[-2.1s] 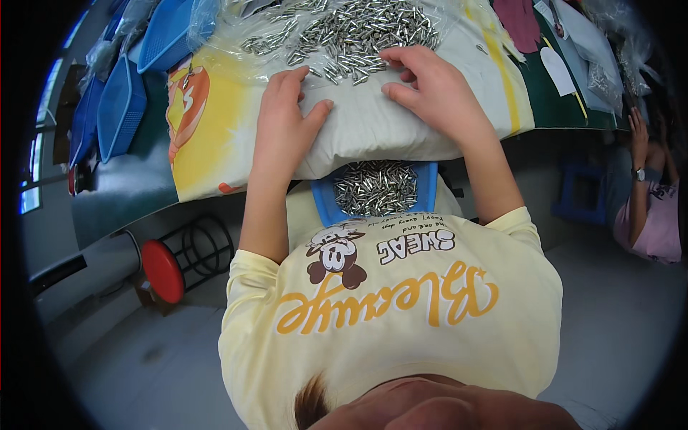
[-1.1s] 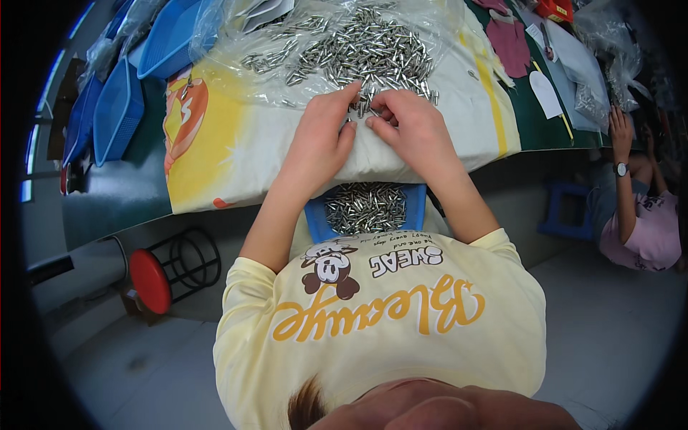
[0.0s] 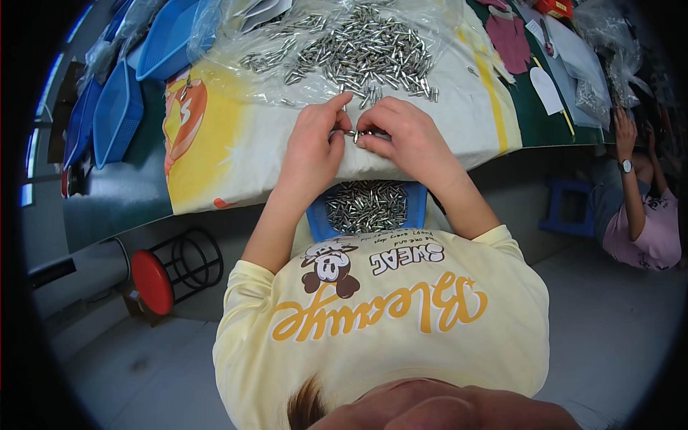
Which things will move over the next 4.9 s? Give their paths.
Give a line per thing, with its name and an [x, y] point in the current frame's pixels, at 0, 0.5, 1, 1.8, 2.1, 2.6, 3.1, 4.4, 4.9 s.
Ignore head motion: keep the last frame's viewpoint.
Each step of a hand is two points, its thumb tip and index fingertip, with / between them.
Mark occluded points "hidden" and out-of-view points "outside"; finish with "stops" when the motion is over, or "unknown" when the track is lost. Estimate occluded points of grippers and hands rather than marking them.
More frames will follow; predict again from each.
bunch of small metal pins: [356, 134] [354, 135] [354, 137] [346, 136] [338, 139] [349, 133] stops
left hand: [334, 134]/[348, 95] [348, 140]/[351, 99] [349, 150]/[347, 98] [343, 152]/[337, 100] unknown
right hand: [364, 143]/[369, 130] [366, 144]/[364, 130] [366, 145]/[365, 131] [361, 146]/[359, 131] [355, 148]/[353, 133] [366, 137]/[363, 119] [360, 141]/[360, 127] unknown

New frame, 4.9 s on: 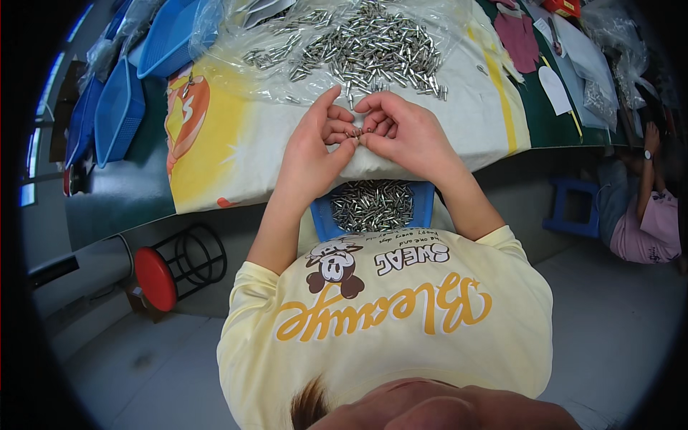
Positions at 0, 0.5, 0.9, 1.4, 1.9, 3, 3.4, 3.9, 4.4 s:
bunch of small metal pins: [357, 133] [369, 164] hidden hidden hidden hidden hidden hidden hidden
left hand: [353, 141]/[339, 89] [360, 172]/[356, 115] [331, 133]/[320, 94] [333, 133]/[325, 95] [335, 135]/[328, 97] [300, 96]/[296, 75] [279, 98]/[278, 90] [271, 101]/[269, 96] [247, 63]/[251, 51]
right hand: [366, 138]/[362, 113] [372, 177]/[360, 148] [398, 257]/[391, 273] [404, 406]/outside [401, 387]/[393, 424] [409, 102]/[402, 92] [410, 105]/[403, 95] [407, 106]/[399, 97] [407, 108]/[398, 99]

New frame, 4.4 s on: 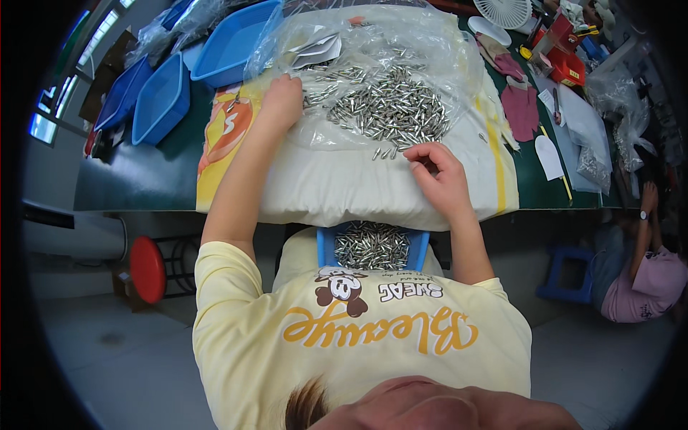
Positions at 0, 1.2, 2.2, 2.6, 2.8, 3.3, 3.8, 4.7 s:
heap of small metal pins: [391, 107] [391, 107] [403, 110] [399, 110] [399, 106] [391, 113] [390, 127] [390, 127]
left hand: [287, 98]/[293, 88] [327, 88]/[334, 71] [367, 128]/[392, 104] [346, 125]/[356, 99] [350, 120]/[359, 93] [356, 147]/[375, 124] [356, 193]/[359, 172] [371, 195]/[372, 175]

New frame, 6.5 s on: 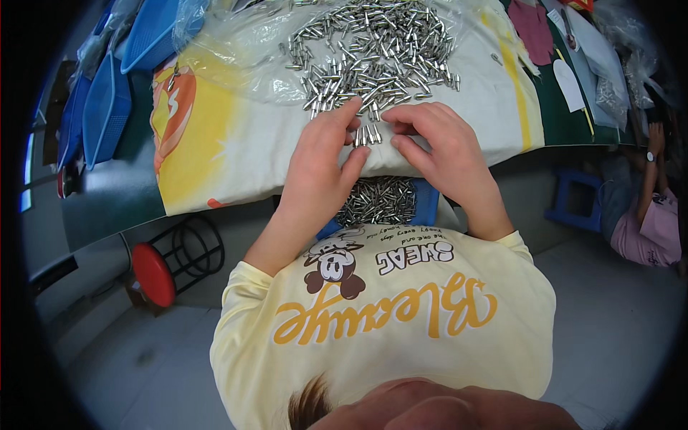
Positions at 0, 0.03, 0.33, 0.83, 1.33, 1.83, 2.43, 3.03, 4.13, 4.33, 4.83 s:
bunch of small metal pins: [367, 135] [368, 135] [374, 135] [360, 138] [361, 142] [359, 143] [371, 176] hidden hidden hidden hidden
left hand: [362, 154]/[359, 100] [364, 154]/[362, 99] [361, 155]/[358, 101] [355, 153]/[341, 101] [355, 155]/[336, 98] [353, 152]/[330, 94] [363, 185]/[359, 124] [350, 153]/[349, 100] [335, 154]/[350, 111] [324, 150]/[337, 107] [348, 162]/[345, 100]
right hand: [399, 140]/[389, 115] [400, 140]/[390, 116] [401, 133]/[391, 111] [377, 141]/[373, 123] [371, 146]/[370, 127] [367, 147]/[366, 126] [378, 182]/[366, 149] [375, 141]/[374, 124] [390, 148]/[390, 126] [398, 147]/[404, 134] [378, 151]/[383, 121]

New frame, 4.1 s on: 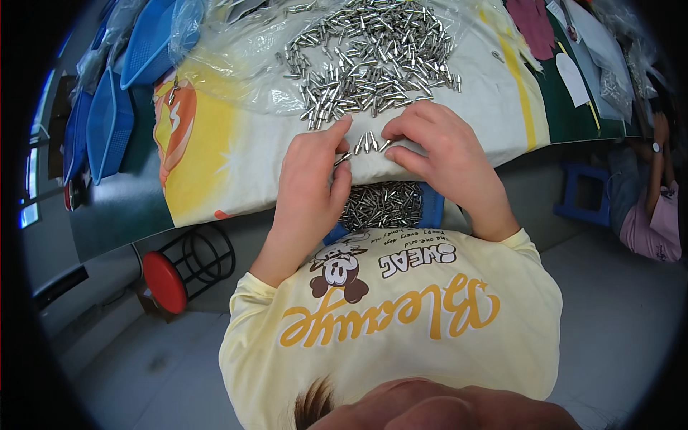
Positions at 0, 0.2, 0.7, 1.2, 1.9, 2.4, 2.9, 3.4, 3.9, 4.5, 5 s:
left hand: [339, 161]/[351, 118] [327, 158]/[338, 115] [352, 168]/[345, 108] [355, 161]/[345, 99] [364, 161]/[350, 95] [346, 164]/[328, 100] [357, 160]/[349, 103] [360, 154]/[358, 134] [363, 156]/[355, 126] [362, 156]/[352, 117] [361, 158]/[351, 115]
right hand: [394, 153]/[393, 132] [401, 152]/[407, 139] [381, 157]/[385, 127] [379, 156]/[370, 124] [395, 151]/[379, 116] [372, 154]/[357, 122] [384, 149]/[375, 110] [377, 150]/[381, 132] [378, 152]/[382, 136] [376, 149]/[374, 123] [376, 151]/[371, 121]

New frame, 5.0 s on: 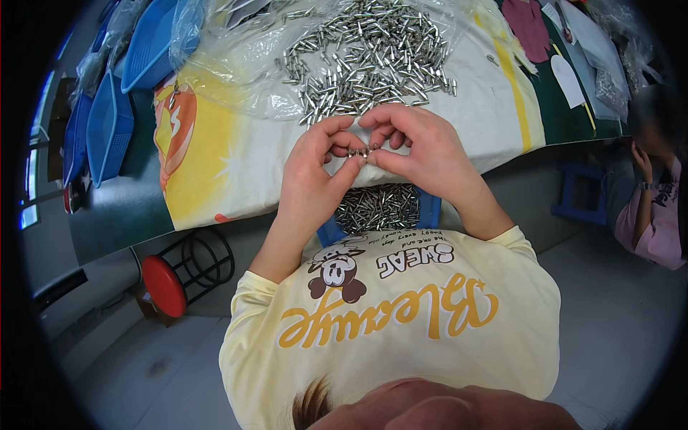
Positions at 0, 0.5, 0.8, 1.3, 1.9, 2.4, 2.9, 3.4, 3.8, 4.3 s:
bunch of small metal pins: [360, 153] [363, 157] [360, 157] [364, 198] hidden hidden hidden hidden hidden hidden
bunch of small metal pins: hidden hidden hidden hidden [361, 122] [361, 138] [357, 146] [360, 146] stops
left hand: [358, 162]/[348, 119] [355, 164]/[347, 118] [350, 164]/[341, 116] [353, 202]/[357, 139] [353, 142]/[348, 88] [355, 157]/[348, 105] [351, 157]/[347, 104] [351, 164]/[352, 111] [356, 162]/[350, 104] [359, 163]/[350, 103]
right hand: [374, 155]/[368, 126] [374, 161]/[366, 131] [368, 160]/[362, 135] [376, 203]/[375, 182] [373, 136]/[368, 108] [374, 150]/[368, 127] [370, 158]/[375, 145] [394, 134]/[393, 115] [392, 149]/[385, 143] [382, 156]/[377, 134]

